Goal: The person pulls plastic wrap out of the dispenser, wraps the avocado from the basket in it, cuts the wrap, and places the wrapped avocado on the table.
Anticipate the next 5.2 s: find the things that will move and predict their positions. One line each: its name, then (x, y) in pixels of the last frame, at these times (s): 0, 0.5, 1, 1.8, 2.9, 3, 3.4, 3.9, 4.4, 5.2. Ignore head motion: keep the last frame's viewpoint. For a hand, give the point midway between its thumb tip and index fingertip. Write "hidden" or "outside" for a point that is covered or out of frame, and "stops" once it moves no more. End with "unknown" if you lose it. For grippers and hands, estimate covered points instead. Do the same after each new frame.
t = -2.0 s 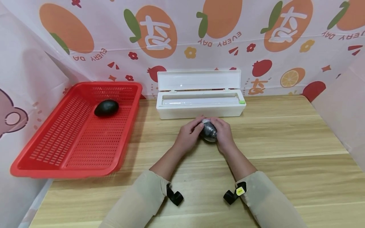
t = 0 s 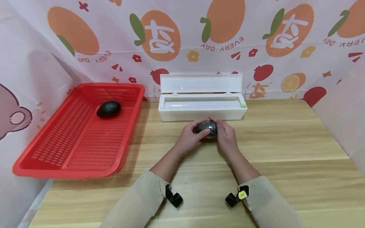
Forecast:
dark avocado in plastic wrap: (206, 130) (209, 127) (215, 124) (254, 111) (252, 107) (252, 106) (251, 108) (249, 107) hidden hidden
left hand: (199, 125) (192, 124) (198, 122) (201, 129) (163, 102) (163, 101) (164, 104) (165, 106) (162, 105) (160, 103)
right hand: (204, 118) (204, 126) (208, 124) (249, 109) (245, 106) (245, 106) (245, 105) (241, 103) (226, 107) (225, 102)

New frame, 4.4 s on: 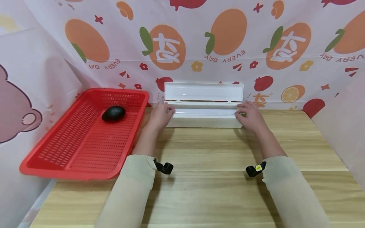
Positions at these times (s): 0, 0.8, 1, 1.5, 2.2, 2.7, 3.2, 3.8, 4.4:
clear plastic wrap sheet: (204, 113) (204, 109) (204, 109) (204, 107) (204, 107) (204, 104) (205, 101) (205, 96) (205, 91)
left hand: (166, 111) (164, 109) (164, 108) (164, 105) (161, 101) (159, 94) (158, 88) (157, 77) (155, 69)
right hand: (227, 114) (227, 110) (227, 109) (226, 105) (229, 100) (230, 94) (233, 87) (235, 78) (238, 70)

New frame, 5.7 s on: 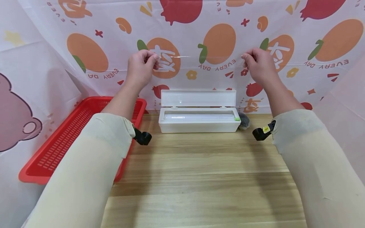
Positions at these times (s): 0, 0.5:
left hand: (148, 56) (147, 46)
right hand: (233, 55) (237, 45)

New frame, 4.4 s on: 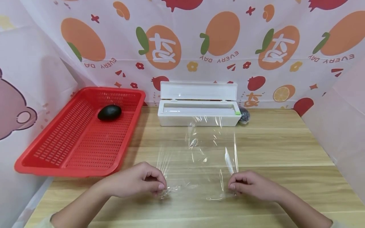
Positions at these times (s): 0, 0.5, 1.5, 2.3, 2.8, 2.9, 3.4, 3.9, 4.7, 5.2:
left hand: (153, 191) (153, 197) (168, 163) (156, 188) (146, 192) (146, 192) (156, 175) (160, 168) (146, 131) (106, 100)
right hand: (222, 189) (220, 190) (225, 200) (228, 199) (230, 199) (230, 200) (230, 193) (229, 195) stops

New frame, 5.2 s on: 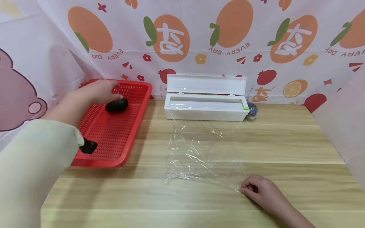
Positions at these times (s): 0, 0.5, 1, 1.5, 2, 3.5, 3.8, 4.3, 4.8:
dark green avocado: (116, 105) (119, 105) (121, 113) (123, 98) (146, 85) (208, 152) stops
clear plastic wrap sheet: (205, 150) (206, 149) (206, 149) (206, 149) (205, 149) (206, 142) (206, 142) (207, 141) (204, 139)
left hand: (113, 93) (115, 106) (119, 113) (122, 101) (147, 91) (204, 154) (205, 152) (203, 149) (201, 151)
right hand: (232, 191) (232, 190) (233, 191) (233, 190) (232, 190) (231, 191) (231, 190) (214, 188) (213, 182)

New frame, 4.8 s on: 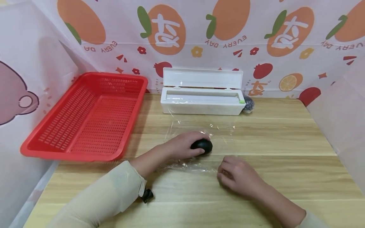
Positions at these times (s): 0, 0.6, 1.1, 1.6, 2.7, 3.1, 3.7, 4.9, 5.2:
dark green avocado: (201, 147) (202, 148) (201, 145) (199, 146) (199, 145) (202, 144) (200, 142) (201, 140) (200, 139)
clear plastic wrap sheet: (201, 134) (202, 130) (201, 128) (200, 129) (199, 130) (202, 124) stops
left hand: (198, 146) (199, 148) (197, 137) (189, 143) (176, 130) (195, 142) (192, 139) (191, 131) (192, 138)
right hand: (209, 176) (210, 143) (197, 141) (193, 143) (193, 141) (193, 140) (197, 135) (191, 140) (191, 139)

